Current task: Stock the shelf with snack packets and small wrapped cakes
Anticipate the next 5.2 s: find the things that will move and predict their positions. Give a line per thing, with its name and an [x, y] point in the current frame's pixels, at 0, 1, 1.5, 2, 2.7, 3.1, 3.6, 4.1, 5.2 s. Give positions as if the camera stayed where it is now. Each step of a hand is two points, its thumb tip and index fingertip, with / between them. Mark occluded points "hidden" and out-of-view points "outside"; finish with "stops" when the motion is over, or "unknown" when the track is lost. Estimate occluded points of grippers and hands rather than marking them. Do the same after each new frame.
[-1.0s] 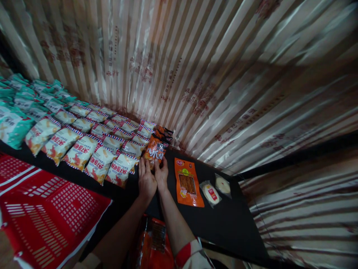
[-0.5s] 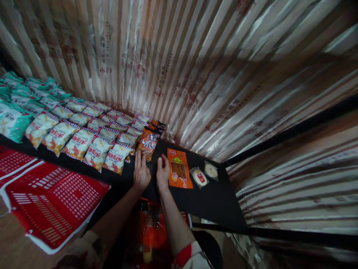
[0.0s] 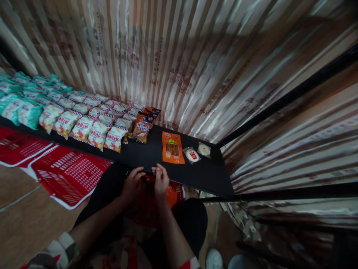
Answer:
orange and black snack packet: hidden [134, 186] [136, 188] [136, 193] [144, 186] [142, 187] [143, 184] [143, 182] [147, 178]
left hand: [139, 178]/[146, 175] [140, 196]/[137, 185] unknown
right hand: [159, 168]/[157, 165] [147, 192]/[145, 190] [149, 190]/[146, 190] [148, 192]/[141, 196] [145, 189]/[143, 186] [145, 192]/[142, 185] [144, 196]/[142, 189] [152, 192]/[145, 186] unknown

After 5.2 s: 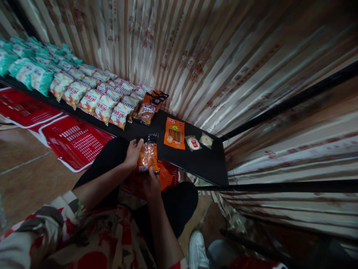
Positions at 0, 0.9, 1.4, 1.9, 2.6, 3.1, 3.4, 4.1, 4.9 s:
orange and black snack packet: [148, 155] [156, 152] [154, 148] [148, 146] [142, 147] [146, 148] [147, 145] [147, 130] [147, 119]
left hand: [143, 140]/[140, 140] [150, 150]/[147, 143] [148, 147]/[148, 145] unknown

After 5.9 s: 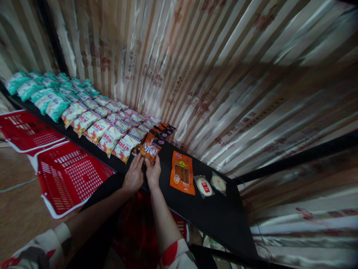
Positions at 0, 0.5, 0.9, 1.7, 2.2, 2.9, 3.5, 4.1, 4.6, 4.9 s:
orange and black snack packet: hidden hidden hidden hidden hidden hidden hidden [136, 211] [137, 217] [138, 221]
left hand: [139, 171]/[144, 158] [139, 170]/[144, 156] [139, 169]/[144, 155] [140, 169]/[144, 155] [141, 171]/[142, 155] [138, 191]/[145, 187] [129, 215]/[131, 200] [130, 226]/[136, 212] [132, 242]/[142, 223] [130, 240]/[140, 232]
right hand: [147, 159]/[154, 153] [146, 158]/[153, 153] [146, 158]/[153, 153] [148, 158]/[155, 152] [149, 161]/[157, 156] [148, 196]/[144, 186] [136, 215]/[134, 210] [139, 216]/[138, 211] [140, 216]/[141, 209] unknown

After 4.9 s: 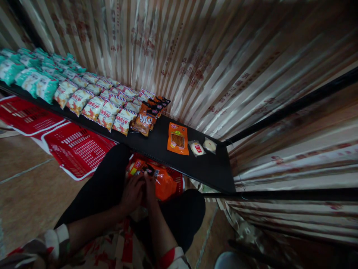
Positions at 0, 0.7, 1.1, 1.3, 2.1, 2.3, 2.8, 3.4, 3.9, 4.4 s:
orange and black snack packet: [144, 176] [147, 174] [149, 174] [149, 173] [152, 170] [153, 169] [153, 169] [150, 162] stops
left hand: [140, 188]/[146, 182] [141, 174]/[141, 168] [146, 175]/[149, 169] [147, 173]/[148, 170] [145, 171]/[148, 168] [147, 171]/[150, 170] [146, 172]/[147, 172] [143, 166]/[143, 168] [143, 166]/[144, 167] [143, 165]/[144, 162]

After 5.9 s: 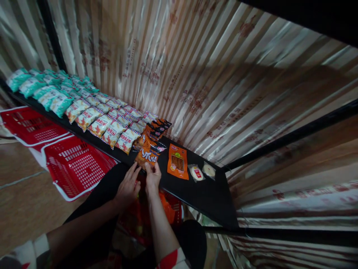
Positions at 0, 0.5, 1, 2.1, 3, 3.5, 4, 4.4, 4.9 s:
orange and black snack packet: [148, 154] [144, 146] [144, 144] [148, 143] stops
left hand: [138, 182]/[141, 168] [138, 171]/[140, 157] [138, 169]/[140, 156] [146, 150]/[141, 139] stops
right hand: [147, 163]/[149, 159] [143, 154]/[144, 151] [142, 153]/[143, 152] [152, 155]/[152, 149] [161, 136]/[160, 135] [164, 135]/[162, 135] [165, 136]/[164, 137] [156, 144]/[156, 141] [157, 143]/[157, 141]

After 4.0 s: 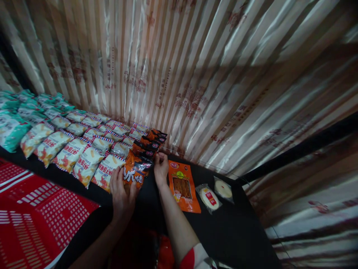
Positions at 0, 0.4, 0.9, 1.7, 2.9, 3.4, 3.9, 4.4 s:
left hand: [133, 181]/[123, 168] [134, 180]/[124, 168] [134, 180]/[124, 168] [133, 180]/[123, 167] [131, 183]/[124, 169] [129, 206]/[128, 188] [132, 202]/[127, 183] [136, 198]/[127, 182]
right hand: [158, 155]/[157, 155] [149, 166]/[148, 163] [150, 165]/[149, 162] [146, 171]/[144, 172] [139, 183]/[141, 181] [139, 180]/[139, 181] [144, 177]/[154, 166] [147, 172]/[150, 163]

